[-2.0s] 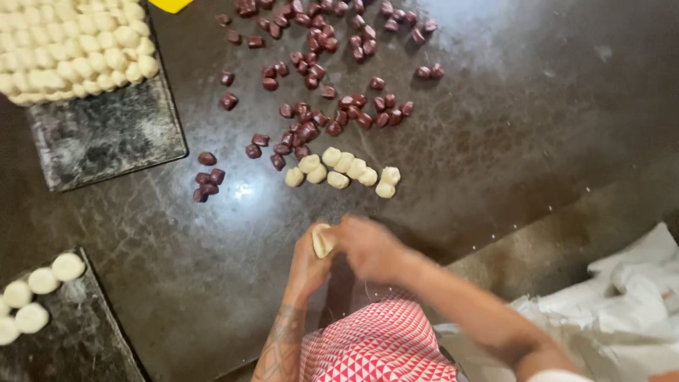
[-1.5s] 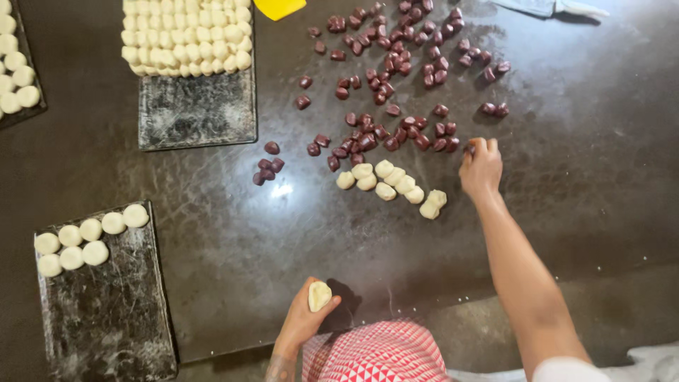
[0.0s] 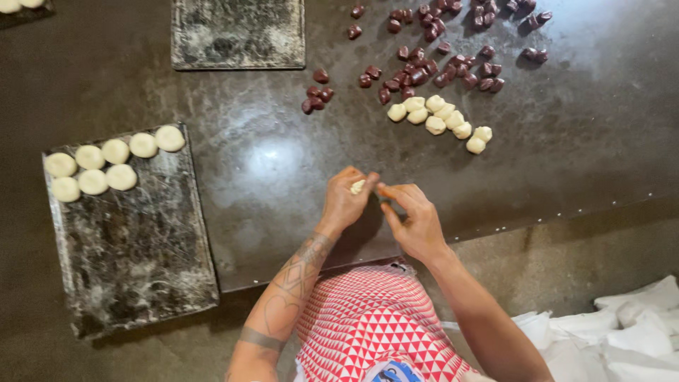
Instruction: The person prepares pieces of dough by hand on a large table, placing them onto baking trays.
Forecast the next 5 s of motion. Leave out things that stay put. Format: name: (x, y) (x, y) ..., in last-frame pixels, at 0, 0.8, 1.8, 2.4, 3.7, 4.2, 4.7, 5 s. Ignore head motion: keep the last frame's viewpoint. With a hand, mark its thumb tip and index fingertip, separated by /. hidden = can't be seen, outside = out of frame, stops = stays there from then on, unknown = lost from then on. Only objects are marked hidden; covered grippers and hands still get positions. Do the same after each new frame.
pale dough piece: (359, 187) (403, 201) (282, 192) (141, 163) stops
pale dough piece: (397, 112) (397, 112) (397, 112) (397, 112) (397, 182) (384, 188) (365, 183) (367, 186)
dark red filling piece: (485, 84) (485, 84) (485, 84) (485, 84) (485, 84) (429, 128) hidden hidden
left hand: (375, 180)/(367, 188) (403, 208)/(401, 204) (278, 195)/(277, 187) (178, 160)/(141, 153) (423, 178)/(409, 175) (409, 188)/(393, 182) (370, 180)/(365, 167) (377, 191)/(376, 168)
right hand: (382, 211)/(381, 190) (410, 206)/(406, 203) (406, 184)/(408, 162) (402, 186)/(405, 163) (500, 81)/(506, 60) (445, 130)/(442, 125) (365, 183)/(361, 176) (375, 192)/(378, 179)

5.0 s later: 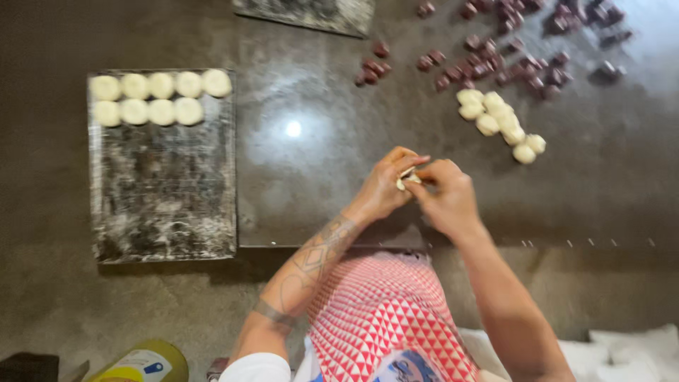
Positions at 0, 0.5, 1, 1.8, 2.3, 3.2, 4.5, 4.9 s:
pale dough piece: (406, 178) (444, 198) (445, 205) (442, 202) (214, 84) (226, 95) stops
pale dough piece: (524, 154) (524, 154) (524, 154) (524, 154) (524, 154) (535, 147) (436, 186) (400, 194)
dark red filling piece: (551, 91) (551, 91) (551, 91) (551, 91) (551, 91) (551, 91) (566, 76) (537, 98)
left hand: (415, 186)/(421, 162) (455, 193)/(445, 173) (437, 207)/(438, 204) (442, 202)/(435, 191) (250, 103)/(212, 83) (486, 162)/(486, 144) (481, 188)/(464, 181) (437, 194)/(419, 187)
right hand: (413, 186)/(420, 174) (455, 204)/(451, 191) (453, 205)/(451, 202) (469, 181)/(475, 158) (455, 181)/(460, 158) (562, 144)/(564, 130) (563, 100)/(569, 86) (525, 125)/(524, 115)

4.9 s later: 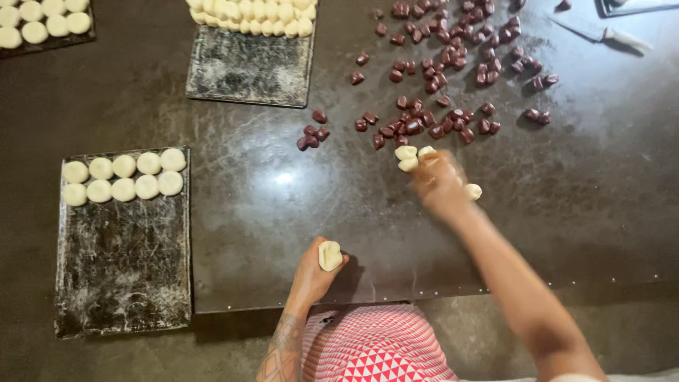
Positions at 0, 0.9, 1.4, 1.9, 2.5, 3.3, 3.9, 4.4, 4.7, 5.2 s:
pale dough piece: (330, 255) (363, 270) (383, 279) (398, 262) (390, 256) (379, 275) (58, 215) (94, 200) (78, 227) (78, 227)
pale dough piece: (472, 192) (472, 192) (472, 192) (472, 192) (472, 192) (472, 192) (472, 192) (472, 192) (472, 192) (437, 225)
left hand: (349, 255)/(334, 250) (332, 267)/(324, 263) (394, 284)/(394, 276) (408, 257)/(403, 242) (387, 261)/(387, 255) (378, 277)/(374, 265) (88, 216)/(50, 211) (93, 198)/(94, 201) (231, 217)/(235, 215) (457, 229)/(445, 229)
right hand: (418, 185)/(414, 177) (321, 297)/(308, 268) (396, 286)/(393, 277) (411, 275)/(405, 262) (395, 257)/(397, 244) (400, 238)/(402, 219) (390, 248)/(402, 228) (399, 244)/(412, 223) (442, 223)/(453, 207) (481, 230)/(477, 214)

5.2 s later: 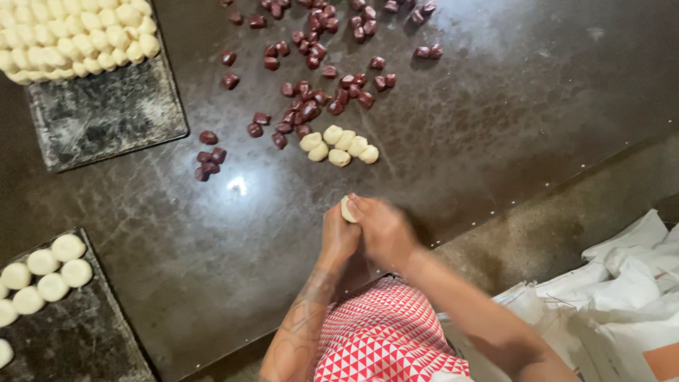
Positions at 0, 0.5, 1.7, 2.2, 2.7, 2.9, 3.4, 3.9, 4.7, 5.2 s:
pale dough piece: (2, 353) (2, 353) (2, 353) (2, 353) (2, 353) (2, 353) (2, 353) (2, 353) (2, 353) outside
pale dough piece: (348, 209) (319, 252) (220, 315) (285, 317) (331, 283) (341, 276) (335, 271) (326, 270) outside (5, 335)
dark red filling piece: (366, 100) (351, 130) hidden hidden hidden hidden hidden hidden hidden hidden
left hand: (362, 208)/(352, 212) (340, 246)/(326, 243) (229, 308)/(221, 299) (292, 311)/(288, 302) (338, 275)/(318, 253) (338, 282)/(333, 270) (333, 285)/(332, 275) (332, 267)/(322, 261) (47, 318)/(23, 322) (3, 328)/outside
right hand: (370, 210)/(359, 197) (363, 154)/(360, 135) (211, 341)/(199, 329) (284, 320)/(286, 309) (345, 287)/(333, 270) (346, 281)/(336, 266) (312, 256)/(303, 241) (327, 223)/(320, 201) (322, 235)/(330, 209) (331, 224)/(340, 199)

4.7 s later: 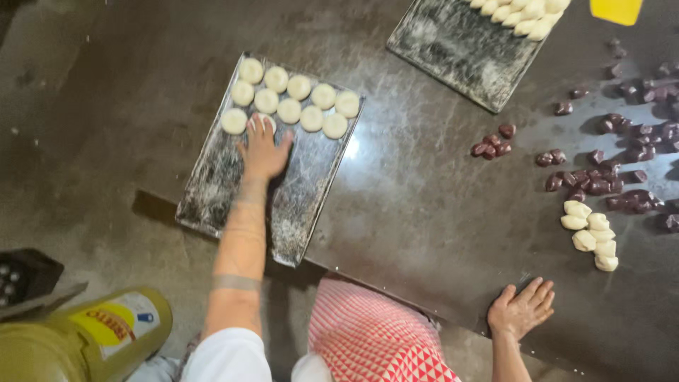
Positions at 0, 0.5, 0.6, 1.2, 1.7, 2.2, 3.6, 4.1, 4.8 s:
pale dough piece: (234, 121) (255, 106) (257, 104) (231, 121) stops
pale dough piece: (262, 124) (273, 134) stops
pale dough piece: (606, 261) (606, 261) (606, 261) outside (617, 292) (502, 298) (494, 303) (502, 304) (520, 304)
dark red filling piece: outside outside outside outside outside outside (482, 293) hidden hidden
left hand: (287, 140)/(266, 124) (258, 117)/(245, 102) (268, 124)/(253, 106) (477, 246)/(472, 244) (614, 307)/(610, 294) (529, 311)/(513, 290) (504, 320)/(509, 306) (514, 301)/(506, 288) (510, 301)/(508, 301)
right hand: (513, 288)/(543, 278) (526, 286)/(556, 279) (548, 294)/(572, 288) outside (634, 335)/(655, 305) outside (510, 340)/(531, 309) (514, 332)/(521, 305) (530, 299)/(525, 288)

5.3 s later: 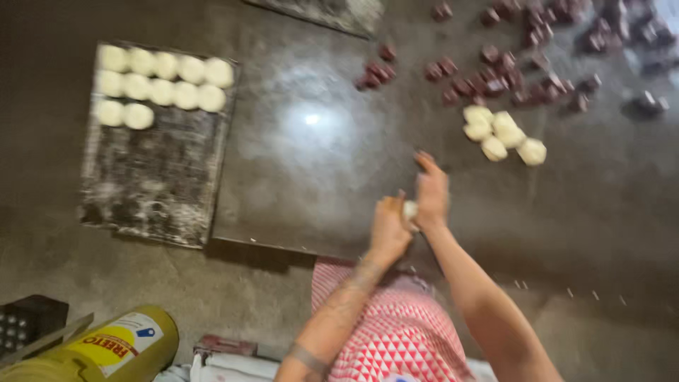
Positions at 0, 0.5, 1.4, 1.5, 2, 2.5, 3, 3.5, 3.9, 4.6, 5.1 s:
pale dough piece: (138, 116) (138, 116) (141, 84) (133, 87) (158, 91) stops
pale dough piece: (410, 210) (226, 140) (169, 96) (169, 96) (168, 92) (189, 98) stops
pale dough piece: (493, 149) (493, 149) (493, 149) (493, 149) (493, 149) (502, 146) (457, 170) (411, 214) (411, 204) (386, 199) (412, 218)
dark red filling piece: (580, 103) (580, 103) (580, 103) (580, 103) (580, 103) (580, 103) (580, 103) (618, 125) (426, 208) hidden hidden
left hand: (406, 213)/(405, 201) (233, 146)/(228, 137) (153, 98)/(132, 81) (165, 103)/(141, 88) (199, 110)/(171, 89) (375, 159)/(365, 159) (481, 177)/(477, 167) (444, 222)/(429, 204) (428, 211)/(423, 197) (395, 205)/(396, 194) (441, 225)/(435, 230)
right hand: (419, 175)/(422, 154) (421, 203)/(433, 183) (424, 197)/(436, 179) (423, 197)/(435, 177) (429, 196)/(442, 174) (501, 156)/(502, 143) (489, 194)/(492, 164) (611, 133)/(620, 116) (432, 209)/(433, 197) (383, 228)/(385, 193) (448, 257)/(456, 238)

